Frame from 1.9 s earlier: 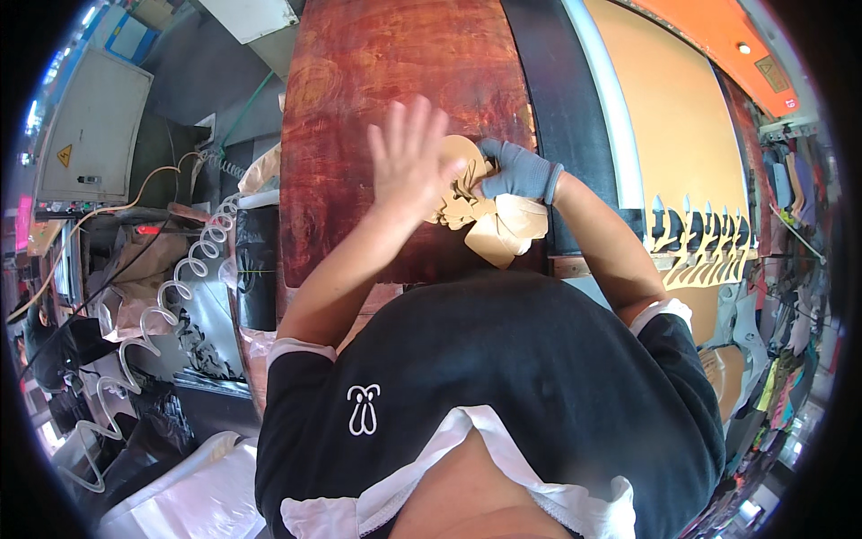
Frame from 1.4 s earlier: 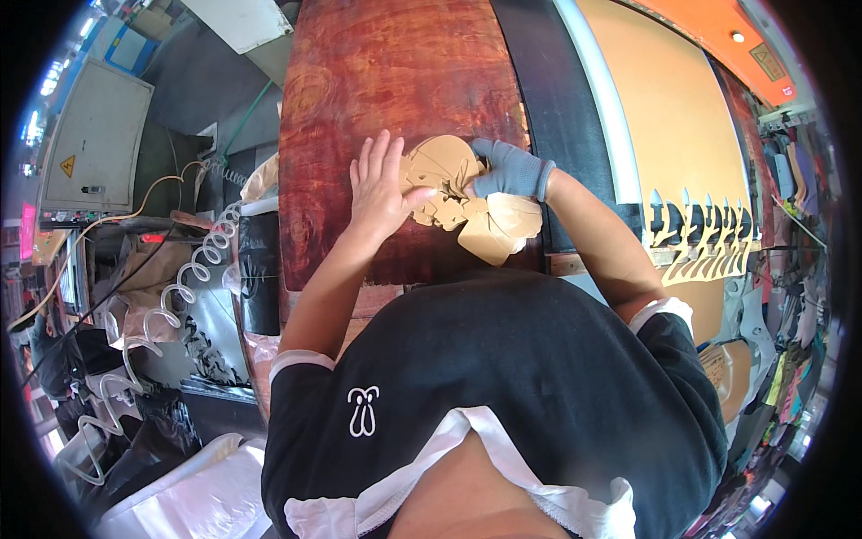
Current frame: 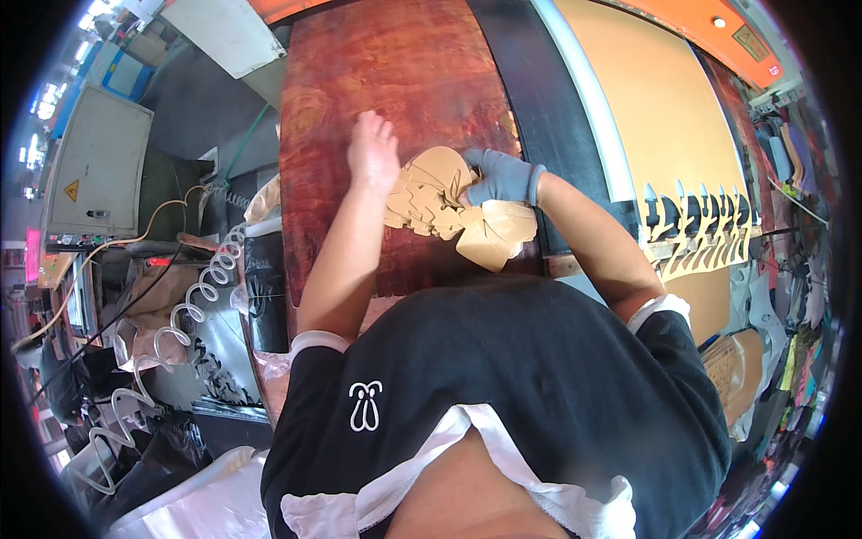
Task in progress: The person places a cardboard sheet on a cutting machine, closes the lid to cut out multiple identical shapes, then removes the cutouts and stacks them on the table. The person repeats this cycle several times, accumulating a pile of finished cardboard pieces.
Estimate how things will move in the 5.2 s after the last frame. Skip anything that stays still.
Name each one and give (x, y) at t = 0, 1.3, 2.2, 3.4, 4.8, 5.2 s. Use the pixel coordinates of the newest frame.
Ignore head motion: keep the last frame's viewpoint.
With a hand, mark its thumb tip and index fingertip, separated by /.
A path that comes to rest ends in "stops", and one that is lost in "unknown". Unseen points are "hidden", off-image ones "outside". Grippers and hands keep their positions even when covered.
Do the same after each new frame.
stack of tan cardboard cutouts: (455, 206) (465, 205) (453, 203) (445, 218) (443, 230) (438, 229)
right hand: (462, 200)/(453, 172) (464, 198)/(455, 173) (466, 197)/(456, 175) (463, 210)/(448, 170) (481, 234)/(467, 196) (490, 236)/(486, 202)

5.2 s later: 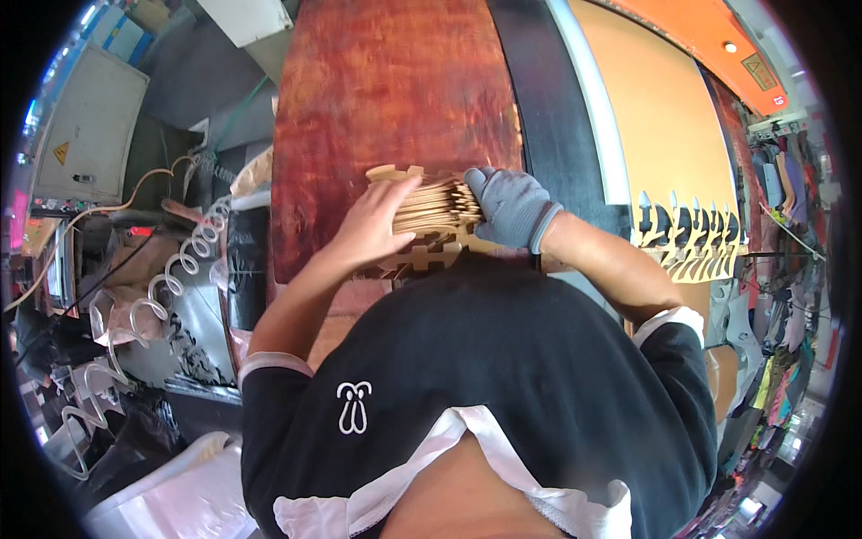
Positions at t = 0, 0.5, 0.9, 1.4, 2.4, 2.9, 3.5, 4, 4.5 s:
stack of tan cardboard cutouts: (434, 213) (439, 210) (431, 213) (424, 204) (442, 163) (430, 165) (432, 175) (437, 188) (438, 190)
left hand: (410, 233)/(414, 169) (424, 247)/(425, 178) (428, 251)/(423, 186) (422, 230)/(403, 158) (407, 185)/(435, 155) (416, 167)/(410, 144) (396, 169)/(390, 150) (384, 171)/(390, 171) (397, 168)/(391, 166)
right hand: (485, 225)/(484, 190) (480, 226)/(471, 162) (463, 236)/(451, 167) (457, 219)/(444, 178) (454, 151)/(443, 140) (447, 168)/(436, 144) (446, 179)/(442, 154) (444, 176)/(440, 165) (440, 178)/(436, 171)

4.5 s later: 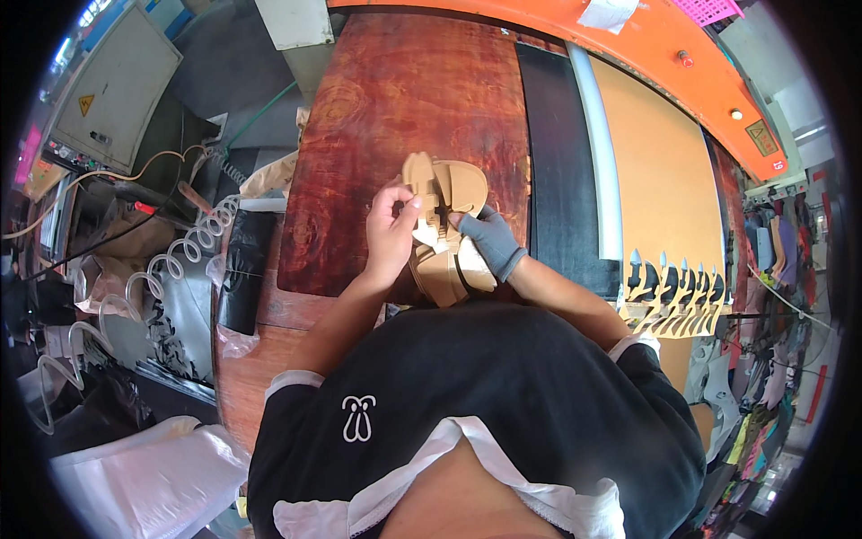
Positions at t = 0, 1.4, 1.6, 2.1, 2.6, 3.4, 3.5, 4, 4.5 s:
stack of tan cardboard cutouts: (447, 226) (427, 206) (450, 203) (444, 225) (444, 264) (344, 443) (320, 469) (308, 463) (308, 460)
left hand: (413, 200)/(408, 197) (416, 207)/(426, 183) (418, 194)/(422, 172) (435, 222)/(417, 195) (445, 273)/(410, 241) (333, 458)/(314, 448) (311, 481)/(297, 471) (302, 478)/(297, 475) (323, 481)/(322, 472)
right hand: (452, 215)/(447, 208) (444, 234)/(452, 185) (455, 209)/(450, 176) (448, 210)/(446, 204) (470, 279)/(457, 269) (360, 458)/(352, 443) (336, 479)/(328, 467) (320, 474)/(319, 460) (322, 473)/(330, 450)

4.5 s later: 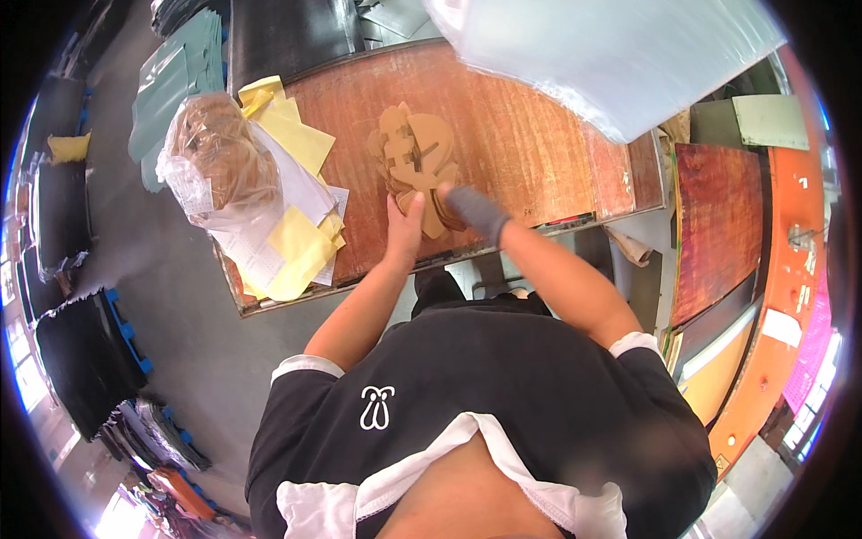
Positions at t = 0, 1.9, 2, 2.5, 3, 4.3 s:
stack of tan cardboard cutouts: (419, 164) (404, 176) (404, 176) (404, 176) (404, 176) hidden
left hand: (414, 194)/(398, 186) (394, 191)/(372, 183) (391, 187)/(358, 177) (398, 177)/(365, 156) (424, 150)/(403, 111) (685, 423)/(673, 426)
right hand: (436, 190)/(441, 190) (452, 230)/(459, 218) (459, 251)/(463, 243) (429, 266)/(429, 262) (517, 295)/(518, 287) (700, 414)/(703, 411)

